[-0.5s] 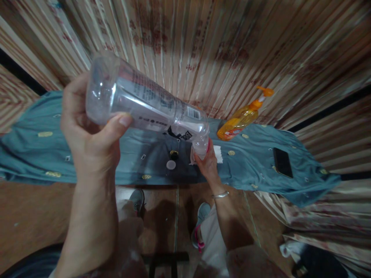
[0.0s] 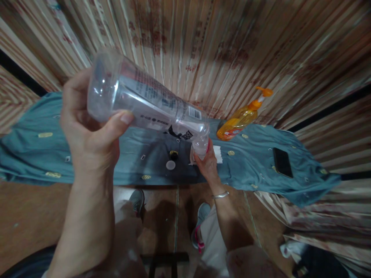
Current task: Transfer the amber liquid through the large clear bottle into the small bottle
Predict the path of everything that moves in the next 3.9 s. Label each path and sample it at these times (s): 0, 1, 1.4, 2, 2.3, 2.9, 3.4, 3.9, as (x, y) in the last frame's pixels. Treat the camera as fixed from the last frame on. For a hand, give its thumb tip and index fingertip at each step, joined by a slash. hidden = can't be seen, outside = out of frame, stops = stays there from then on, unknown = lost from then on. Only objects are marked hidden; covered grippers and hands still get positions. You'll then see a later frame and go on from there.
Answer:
large clear plastic bottle: (146, 101) (145, 99) (144, 98) (143, 96) stops
left hand: (131, 135)/(99, 73) (131, 150)/(101, 72) (132, 150)/(98, 73) (129, 146)/(94, 71) (129, 145)/(96, 69) (128, 145)/(96, 71) (128, 154)/(94, 69) (131, 144)/(94, 67)

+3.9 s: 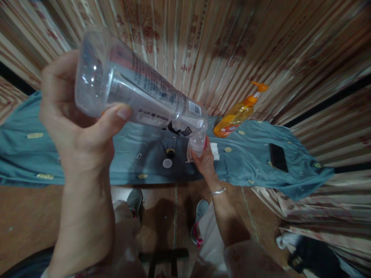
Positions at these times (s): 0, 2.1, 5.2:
left hand: (129, 142)/(83, 56) (128, 136)/(87, 54) (127, 137)/(84, 48)

